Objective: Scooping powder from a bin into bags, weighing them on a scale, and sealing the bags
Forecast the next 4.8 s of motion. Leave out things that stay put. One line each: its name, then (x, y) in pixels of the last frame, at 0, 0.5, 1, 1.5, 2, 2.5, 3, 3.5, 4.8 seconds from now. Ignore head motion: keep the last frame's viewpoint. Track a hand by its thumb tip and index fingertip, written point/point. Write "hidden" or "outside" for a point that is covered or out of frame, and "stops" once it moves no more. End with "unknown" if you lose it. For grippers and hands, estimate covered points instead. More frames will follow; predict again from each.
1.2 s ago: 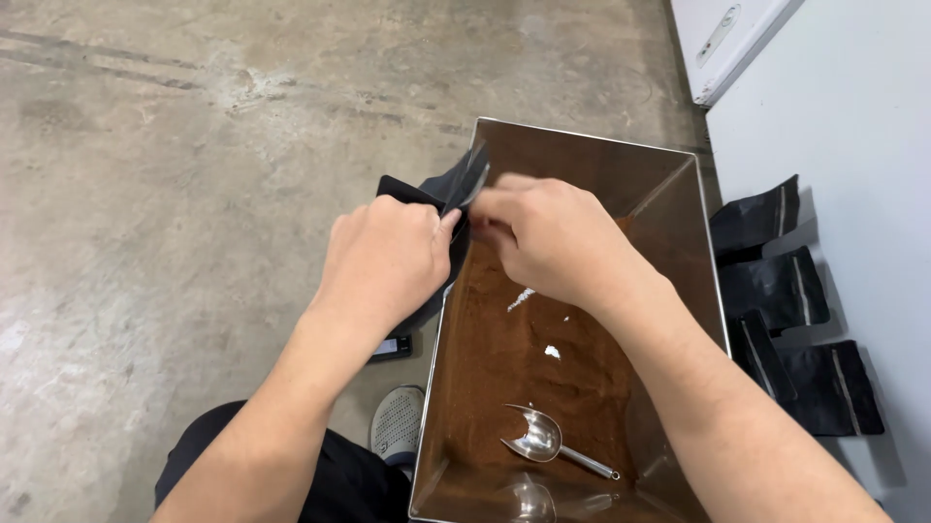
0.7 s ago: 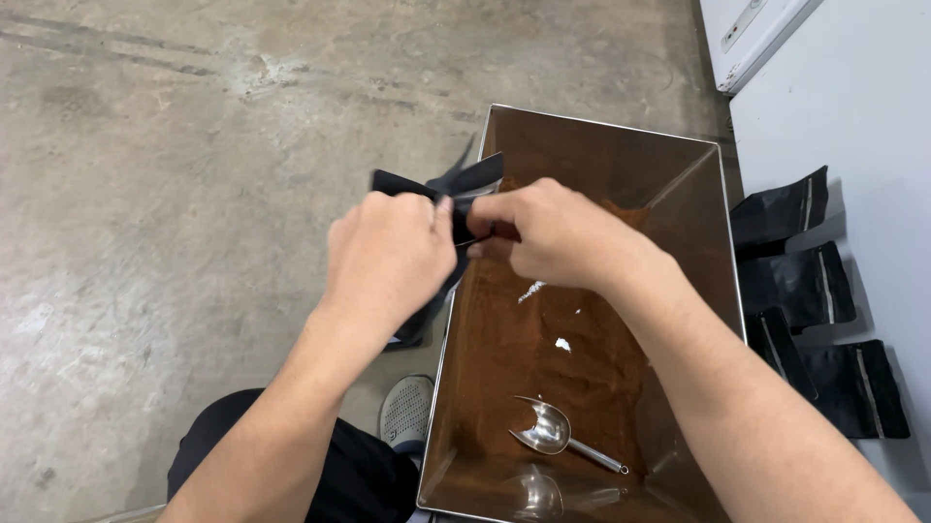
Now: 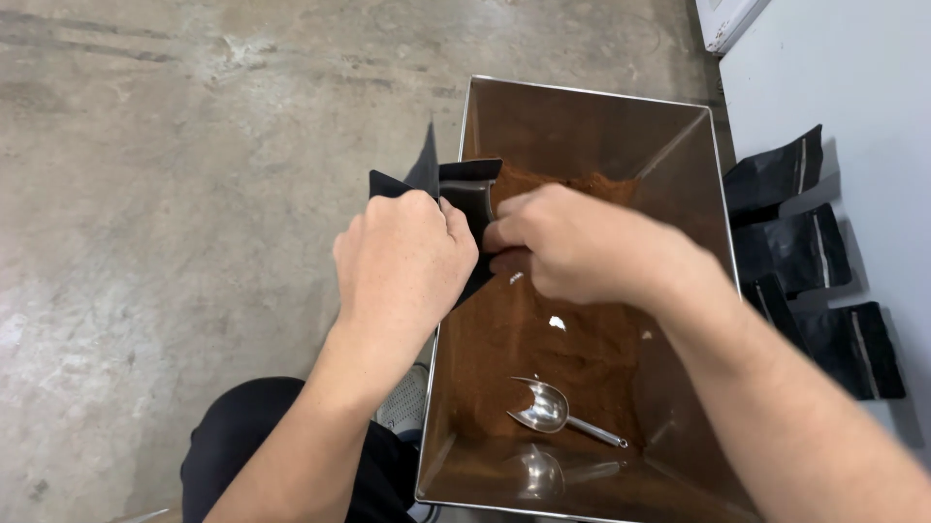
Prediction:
bunch of black pouch bags: (441, 215) (444, 201) (442, 211) (451, 211) (444, 224) (437, 249) (429, 252) (439, 244) (433, 251)
metal scoop: (554, 411) (554, 411) (551, 410) (544, 400) (571, 366) (654, 264) (602, 231) (660, 224) (601, 332)
left hand: (435, 200)/(429, 244) (443, 197)/(433, 248) (447, 220)/(431, 284) (463, 219)/(444, 283) (471, 229)/(447, 288) (506, 243)/(485, 298) (516, 240)/(496, 296) (506, 236)/(490, 298) (499, 244)/(477, 291)
right hand: (542, 243)/(492, 254) (536, 234)/(529, 220) (580, 432)/(586, 434) (575, 416)/(564, 406) (614, 393)/(599, 385) (743, 295)/(731, 303) (667, 210)/(695, 227) (762, 230)/(747, 219) (657, 361)/(638, 340)

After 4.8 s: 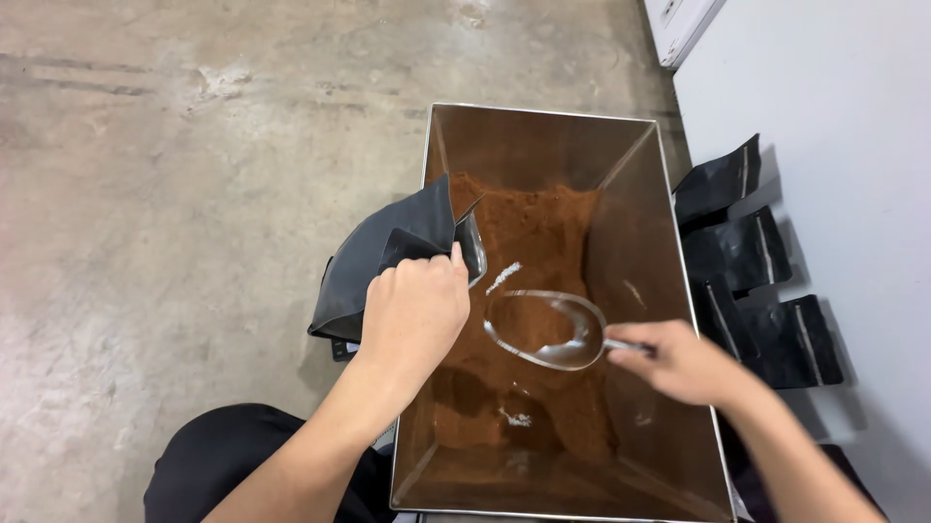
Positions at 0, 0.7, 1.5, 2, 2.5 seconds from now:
bunch of black pouch bags: (393, 264) (386, 266) (384, 266) (356, 261) (345, 267)
metal scoop: (556, 331) (529, 240) (521, 232) (592, 286) (567, 382)
left hand: (454, 255)/(437, 299) (470, 256)/(452, 300) (466, 254)/(445, 304) (335, 203)/(324, 248) (329, 224)/(317, 241)
right hand: (613, 355)/(597, 337) (598, 233)/(600, 250) (589, 216)/(610, 238) (647, 344)/(629, 320) (612, 408)/(609, 399)

